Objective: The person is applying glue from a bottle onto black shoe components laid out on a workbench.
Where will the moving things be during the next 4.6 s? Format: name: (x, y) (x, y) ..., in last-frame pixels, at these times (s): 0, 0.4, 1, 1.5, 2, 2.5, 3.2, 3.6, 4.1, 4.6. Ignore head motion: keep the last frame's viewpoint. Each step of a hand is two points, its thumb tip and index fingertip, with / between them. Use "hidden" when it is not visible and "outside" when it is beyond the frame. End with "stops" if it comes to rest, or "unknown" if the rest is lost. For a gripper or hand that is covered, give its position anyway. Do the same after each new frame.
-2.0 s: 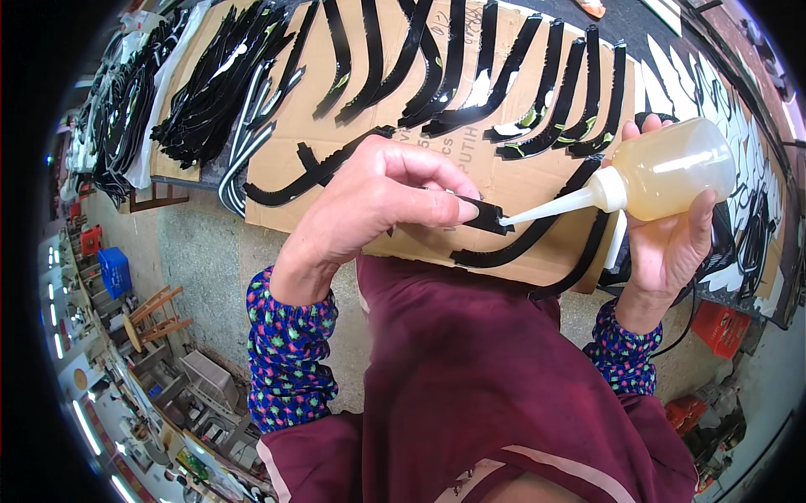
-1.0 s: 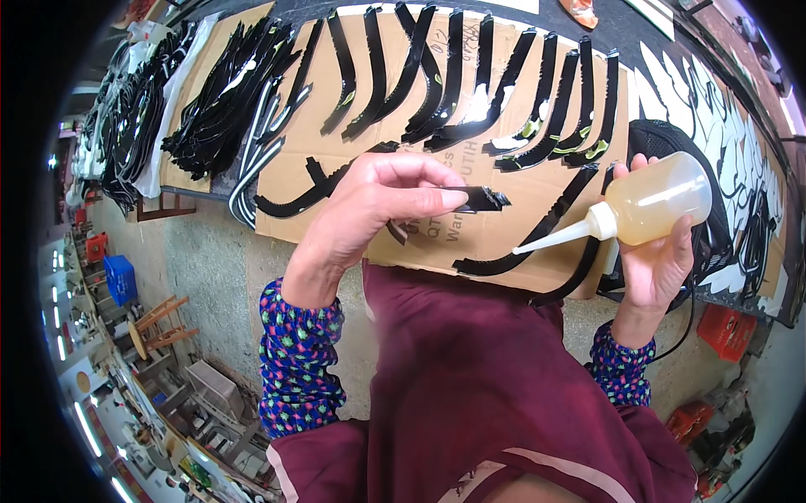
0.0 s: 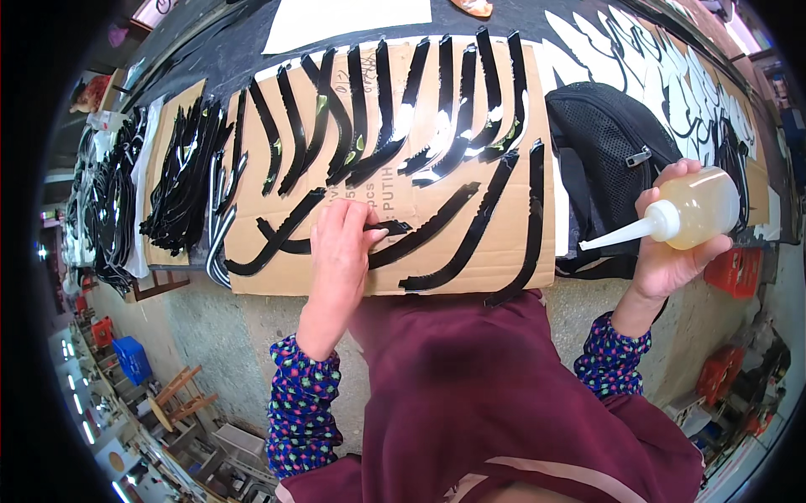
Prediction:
glue squeeze bottle: (686, 210) (674, 198) (653, 183) (549, 137) (539, 134) (529, 132) (534, 137) (551, 153) (568, 171) (684, 211)
curved black shoe strip: (325, 243) (318, 236) (311, 238) (302, 237) (300, 241) (306, 243) (310, 243) (315, 244) (330, 233) (332, 224)
left hand: (377, 232)/(373, 218) (365, 219)/(361, 212) (363, 217)/(364, 215) (359, 229)/(361, 223) (362, 237)/(364, 234) (367, 237)/(368, 234) (368, 235)/(369, 230) (365, 233)/(367, 231) (369, 207)/(370, 205) (477, 201)/(471, 186)
right hand: (725, 258)/(708, 170) (714, 237)/(683, 154) (699, 217)/(665, 138) (595, 141)/(561, 83) unknown

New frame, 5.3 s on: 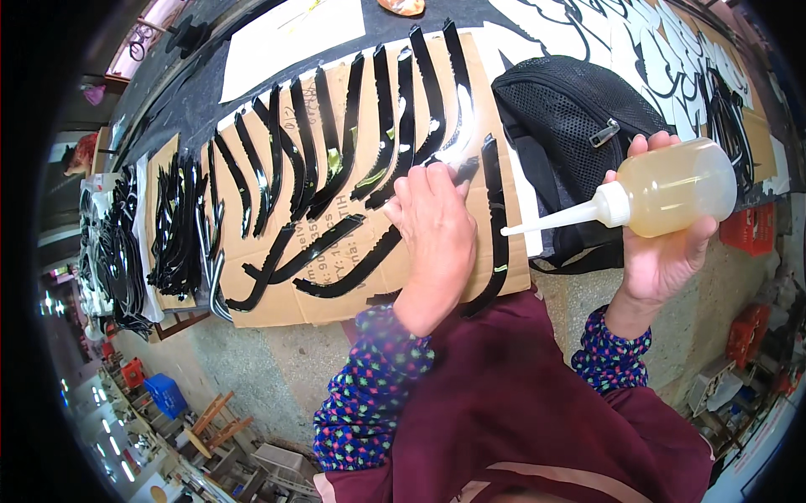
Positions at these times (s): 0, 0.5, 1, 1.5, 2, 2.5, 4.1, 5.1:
glue squeeze bottle: (665, 190) (672, 188) (658, 185) (620, 185) (606, 179) (590, 173) (675, 203) (670, 201)
curved black shoe strip: (441, 241) (434, 268) (404, 282) (404, 283) (397, 291) (395, 291) (418, 263) (418, 253)
curved black shoe strip: (500, 235) (500, 235) (500, 235) (500, 235) (500, 235) (500, 235) (500, 235) (492, 257)
left hand: (457, 192)/(452, 175) (464, 227)/(461, 219) (435, 258)/(441, 250) (433, 275)/(441, 265) (421, 279)/(435, 270) (420, 280)/(434, 271) (469, 210)/(464, 184) (484, 255)/(480, 232)
right hand: (713, 225)/(678, 140) (719, 223)/(685, 139) (707, 217)/(673, 133) (674, 209)/(626, 126) unknown

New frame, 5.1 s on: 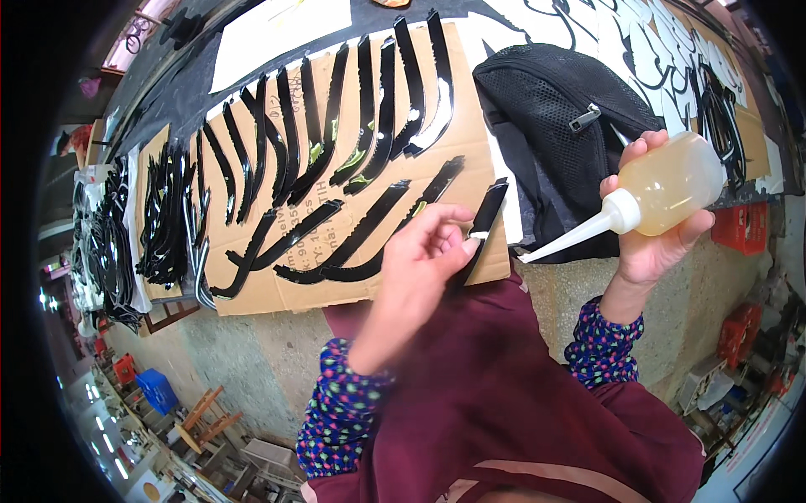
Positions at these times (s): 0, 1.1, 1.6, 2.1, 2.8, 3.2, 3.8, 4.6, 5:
glue squeeze bottle: (662, 186) (656, 187) (612, 181) (550, 175) (500, 170) (471, 170) (465, 170) (473, 176) (477, 179)
curved black shoe strip: (476, 241) (432, 272) (366, 309) (318, 330) (274, 330) (273, 335) (273, 337) (272, 334) (271, 327)
left hand: (469, 241)/(465, 218) (421, 268)/(429, 250) (393, 300)/(390, 290) (359, 332)/(351, 313) (306, 325)/(290, 295) (312, 328)/(291, 297) (314, 333)/(292, 305) (311, 326)/(290, 301) (307, 321)/(285, 297)

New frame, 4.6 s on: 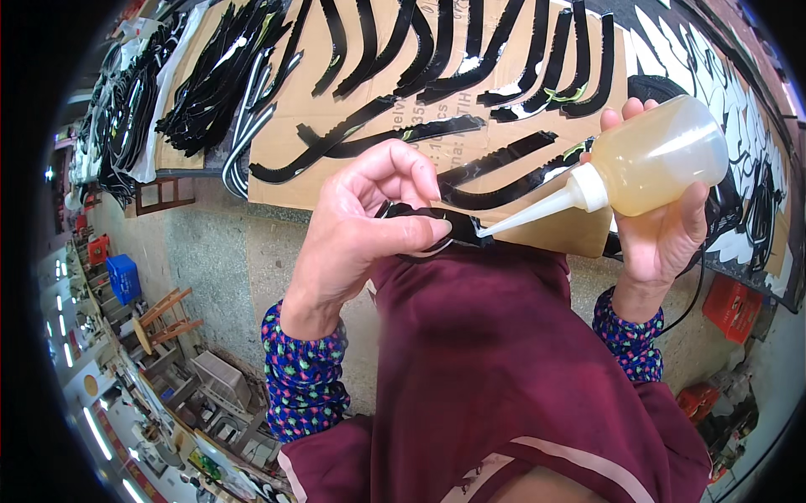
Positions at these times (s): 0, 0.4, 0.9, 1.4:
glue squeeze bottle: (649, 158) (648, 161) (672, 207) (743, 259)
curved black shoe strip: (417, 216) (415, 208) (432, 223) (547, 214)
left hand: (443, 228)/(429, 189) (436, 221)/(422, 183) (466, 196)/(450, 190) (585, 204)/(588, 190)

